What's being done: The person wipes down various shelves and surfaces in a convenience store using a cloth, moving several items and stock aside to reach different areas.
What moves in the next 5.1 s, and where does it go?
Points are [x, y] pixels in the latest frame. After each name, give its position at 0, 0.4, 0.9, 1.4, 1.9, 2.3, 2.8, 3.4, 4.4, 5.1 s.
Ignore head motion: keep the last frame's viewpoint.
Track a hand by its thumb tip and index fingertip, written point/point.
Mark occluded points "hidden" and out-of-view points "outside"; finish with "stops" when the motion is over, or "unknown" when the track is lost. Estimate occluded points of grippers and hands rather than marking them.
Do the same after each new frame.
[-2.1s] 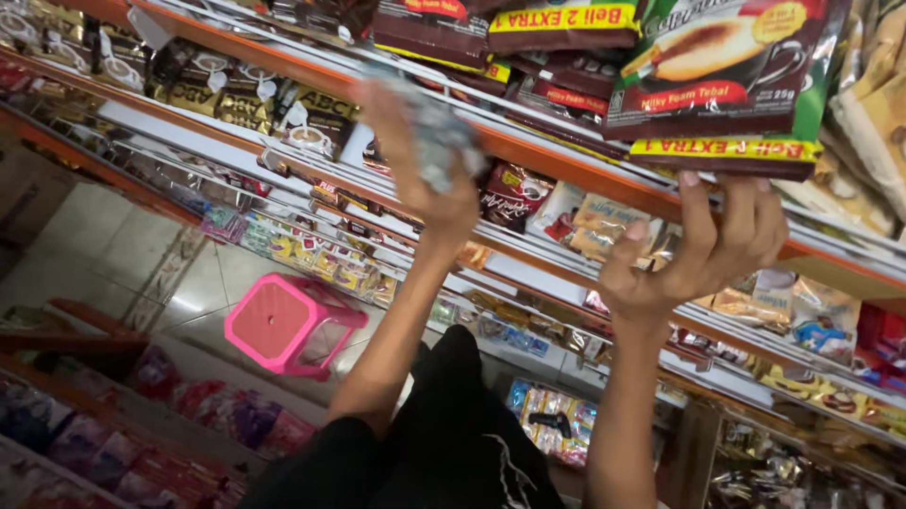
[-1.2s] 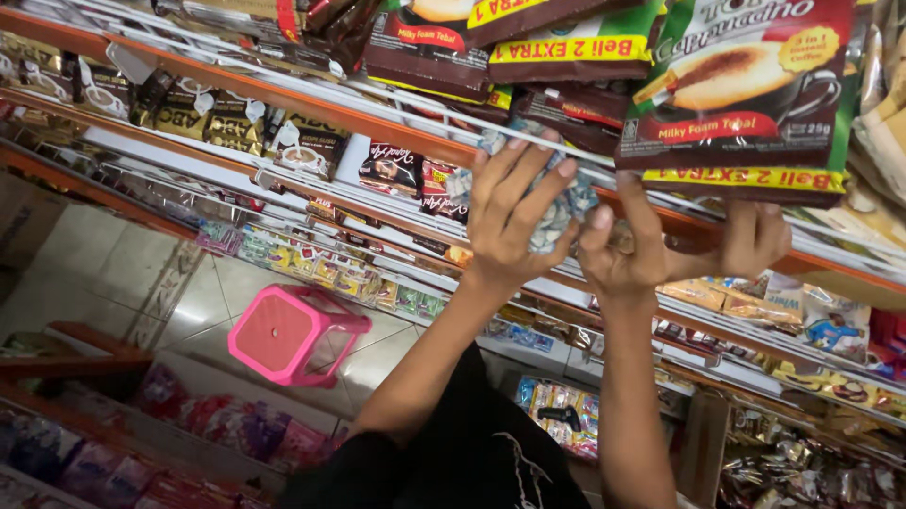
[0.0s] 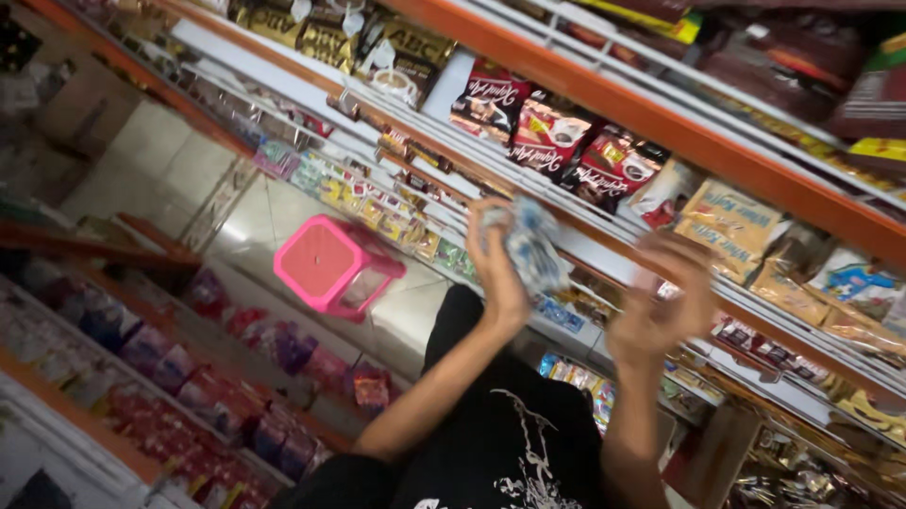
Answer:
blue and white patterned cloth: [532, 246] [414, 127] [470, 166] [459, 174] [438, 167] [373, 129] [443, 170] [424, 186] [504, 188] [453, 196]
left hand: [498, 223]/[502, 209] [417, 136]/[370, 112] [487, 170]/[432, 124] [448, 178]/[466, 156] [436, 177]/[456, 156] [365, 163]/[353, 91] [352, 155]/[350, 102] [378, 151]/[398, 99] [385, 116]/[404, 100] [370, 112]/[388, 92]
right hand: [637, 263]/[640, 250] [550, 240]/[550, 223] [549, 227]/[550, 222] [505, 226]/[521, 214] [425, 240]/[456, 202] [396, 248]/[435, 208] [446, 195]/[463, 178] [471, 190]/[459, 196] [475, 200]/[500, 185] [477, 192]/[475, 180]

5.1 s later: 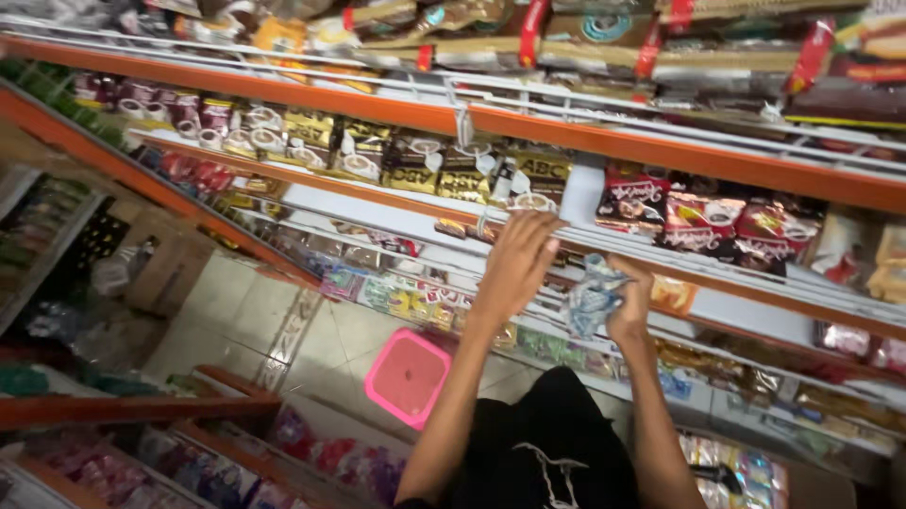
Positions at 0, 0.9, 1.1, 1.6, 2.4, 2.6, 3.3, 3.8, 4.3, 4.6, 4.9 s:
blue and white patterned cloth: [595, 294] [607, 260] [687, 287] [785, 320] [612, 253] [615, 256] [836, 332] [611, 258] [560, 251] [798, 317] outside
left hand: [554, 242]/[560, 221] [588, 291]/[591, 231] [586, 288]/[603, 250] [663, 327]/[668, 282] [590, 297]/[599, 228] [594, 297]/[609, 233] [552, 278]/[533, 210] [565, 286]/[535, 201] [538, 276]/[535, 205] [585, 299]/[575, 243] [596, 276]/[599, 245]
right hand: [618, 286]/[613, 275] [592, 288]/[591, 258] [659, 301]/[679, 283] [778, 328]/[849, 335] [600, 272]/[608, 249] [607, 271]/[617, 251] [826, 341]/[882, 341] [613, 281]/[624, 263] [571, 276]/[577, 256] [796, 334]/[825, 327] outside

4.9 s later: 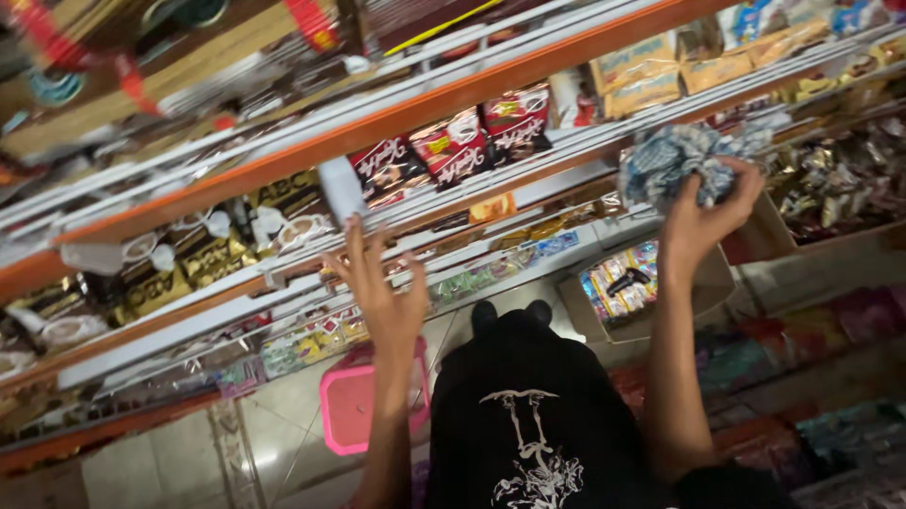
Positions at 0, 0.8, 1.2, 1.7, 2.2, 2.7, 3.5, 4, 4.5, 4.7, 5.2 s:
blue and white patterned cloth: [679, 164] [420, 235] [424, 233] [421, 222] [375, 225] [348, 259] [442, 217] [525, 186] [532, 188] [503, 194] [598, 153]
left hand: [405, 254]/[382, 229] [377, 218]/[378, 218] [384, 215]/[382, 208] [412, 250]/[389, 234] [401, 257]/[378, 234] [376, 269]/[339, 269] [459, 248]/[431, 226] [475, 241]/[482, 212] [509, 241]/[489, 193] [511, 246]/[484, 210] [513, 240]/[491, 197]
right hand: [690, 179]/[714, 164] [433, 236]/[439, 220] [432, 234]/[439, 222] [443, 220]/[452, 201] [428, 258]/[422, 224] [471, 260]/[449, 258] [441, 258]/[459, 217] [520, 202]/[563, 179] [548, 214]/[573, 177] [517, 223]/[521, 186] [597, 172]/[626, 130]

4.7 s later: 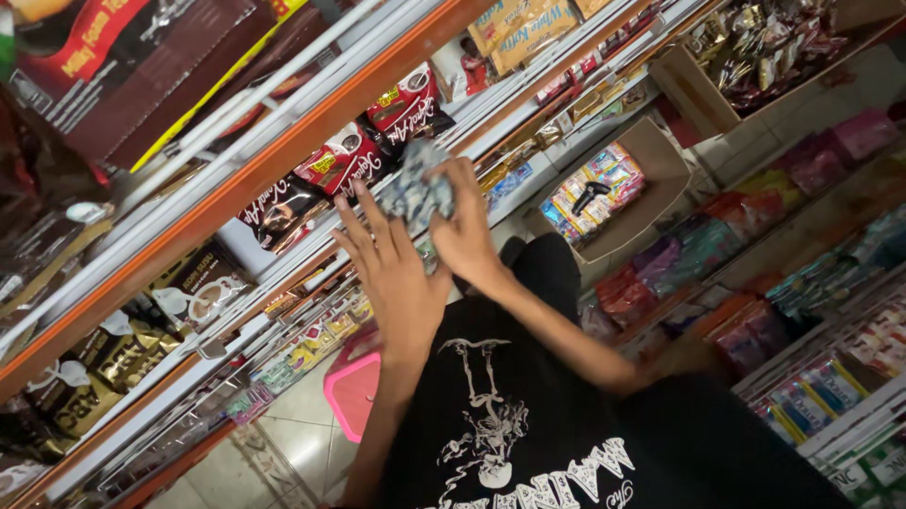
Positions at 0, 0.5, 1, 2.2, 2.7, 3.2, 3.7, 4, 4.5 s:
blue and white patterned cloth: [418, 191] [505, 117] [459, 192] [416, 189] [386, 227] [388, 245] [470, 144] [626, 64] [512, 115]
left hand: [441, 247]/[400, 219] [439, 245]/[401, 206] [397, 319]/[381, 291] [413, 295]/[374, 245] [368, 304]/[364, 260] [373, 303]/[346, 261] [479, 264]/[482, 232] [569, 228]/[567, 210] [549, 126]/[533, 89]
right hand: [442, 216]/[433, 176] [510, 138]/[526, 84] [462, 190]/[473, 149] [422, 202]/[444, 152] [400, 225]/[401, 193] [393, 249]/[390, 215] [482, 169]/[497, 138] [621, 87]/[658, 57] [552, 139]/[548, 104]

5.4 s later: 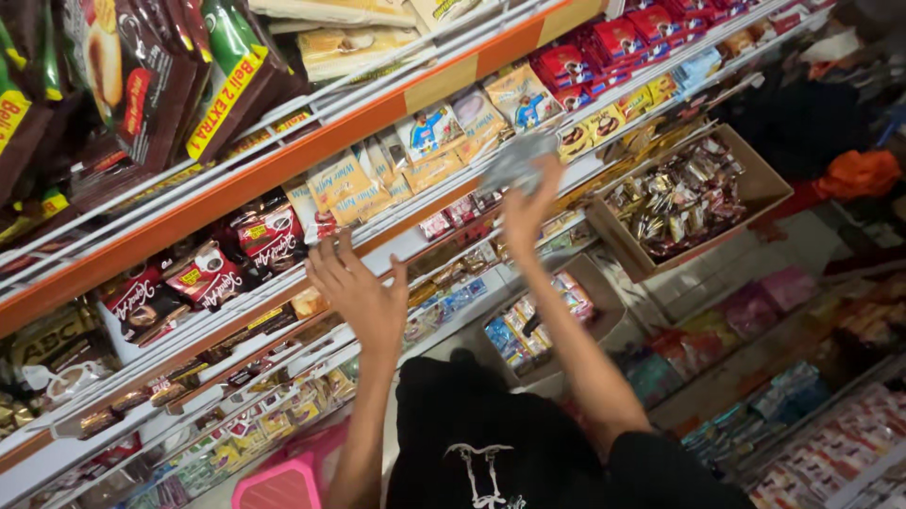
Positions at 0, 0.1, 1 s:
blue and white patterned cloth: [518, 161] [433, 213] [515, 161]
left hand: [391, 251]/[346, 224] [396, 251]/[348, 222] [441, 309]/[440, 280]
right hand: [511, 190]/[533, 160] [449, 234]/[464, 199] [505, 175]/[529, 157]

